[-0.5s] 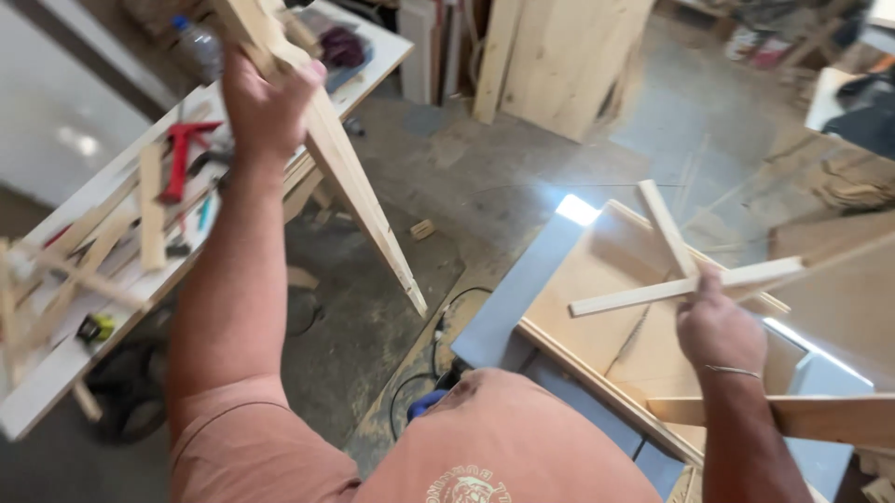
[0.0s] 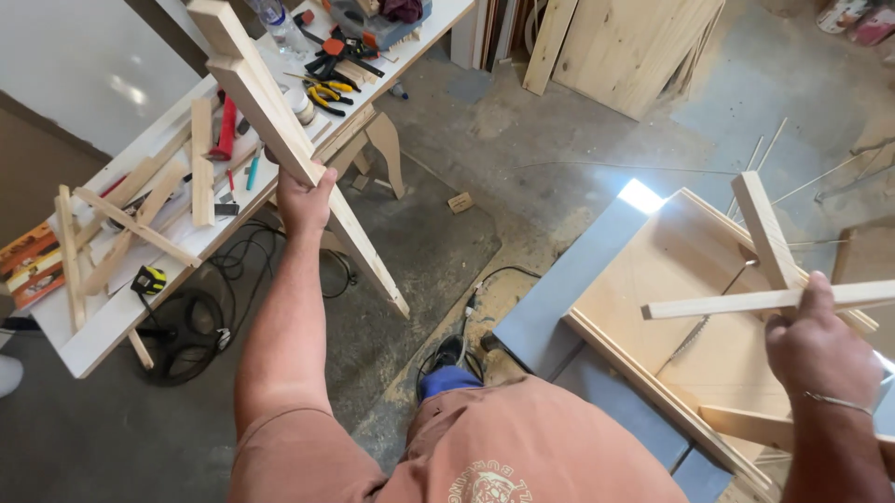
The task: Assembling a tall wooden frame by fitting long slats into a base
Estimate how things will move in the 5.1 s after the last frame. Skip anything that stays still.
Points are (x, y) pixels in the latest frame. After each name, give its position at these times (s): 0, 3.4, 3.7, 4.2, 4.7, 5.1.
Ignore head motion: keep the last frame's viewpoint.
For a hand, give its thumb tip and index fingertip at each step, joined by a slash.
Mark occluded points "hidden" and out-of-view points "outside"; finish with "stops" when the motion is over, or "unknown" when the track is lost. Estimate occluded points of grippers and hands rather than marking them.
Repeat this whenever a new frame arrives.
wooden cross brace: (790, 298) (807, 293) (799, 283) (821, 273) stops
pair of long tapered wooden legs: (301, 168) (250, 144) (347, 215) stops
long tapered wooden leg with dark knot: (776, 432) (776, 432) (776, 432) (776, 432) outside outside
left hand: (331, 169)/(314, 160) (224, 47)/(181, 33) (536, 208)/(541, 195) (767, 331)/(798, 257) (778, 290)/(822, 247) (781, 293)/(822, 250)
right hand: (781, 317)/(816, 276) (789, 306)/(810, 266) (774, 316)/(822, 260) (867, 440)/outside outside outside

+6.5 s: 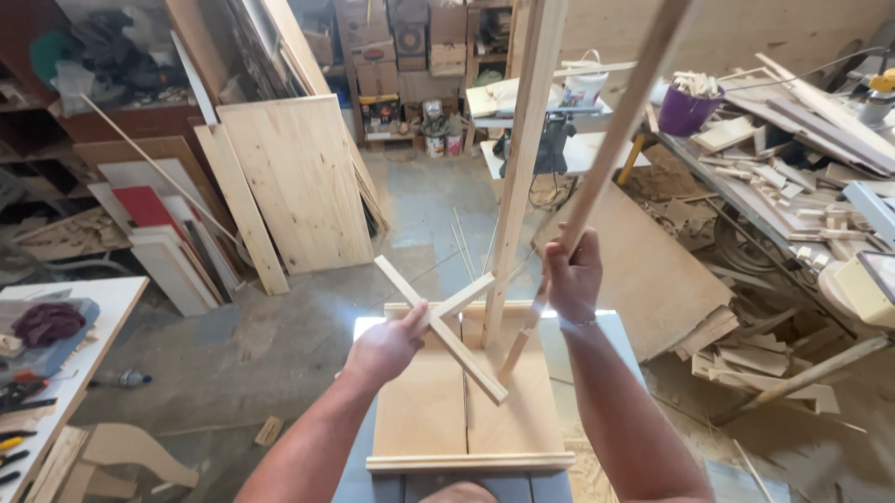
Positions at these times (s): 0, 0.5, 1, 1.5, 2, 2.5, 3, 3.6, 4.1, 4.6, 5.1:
wooden cross brace: (432, 317) (433, 324) (433, 334) (401, 326) (406, 347) (304, 450) outside outside outside outside outside
long tapered wooden leg with dark knot: (608, 161) (567, 126) (534, 173) (548, 177) (572, 242) (419, 263) (34, 415) outside outside outside outside
long tapered wooden leg: (524, 147) (524, 147) (510, 179) (507, 191) (388, 344) outside hidden outside outside outside outside
left hand: (417, 344)/(422, 303) (418, 349)/(424, 311) (423, 365)/(427, 321) (380, 343)/(392, 310) (391, 350)/(371, 335) (259, 436)/(269, 432) outside outside outside outside outside
right hand: (556, 241)/(563, 228) (531, 203)/(542, 206) (493, 197)/(526, 187) (487, 253)/(501, 236) (536, 356)/(491, 301) (391, 375)/(337, 328) outside outside outside outside outside

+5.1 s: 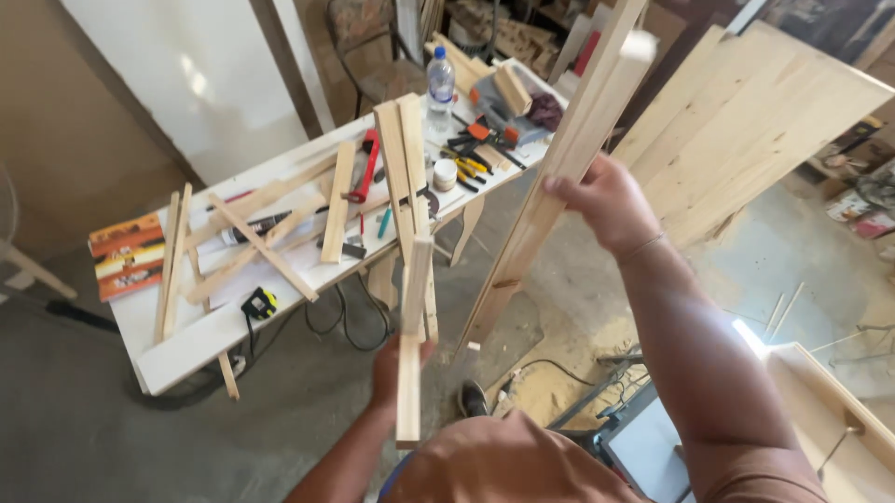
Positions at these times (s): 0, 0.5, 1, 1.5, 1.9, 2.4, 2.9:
wooden cross brace: (411, 328) (349, 401) (354, 418) (378, 379) (392, 334) (507, 348) (643, 388)
long tapered wooden leg with dark knot: (552, 196) (476, 187) (443, 208) (432, 204) stops
long tapered wooden leg: (540, 191) (467, 189) (436, 210) (426, 207) stops
left hand: (428, 344)/(417, 334) (368, 403)/(365, 424) (368, 427)/(369, 423) (394, 388)/(397, 399) (401, 350)/(389, 355) (494, 367)/(493, 349) (626, 391)/(631, 380)
right hand: (552, 192)/(561, 171) (474, 231)/(472, 221) (455, 241)/(447, 235) (457, 231)/(446, 216) (485, 272)/(472, 275) (520, 431)/(524, 424) outside/(643, 496)

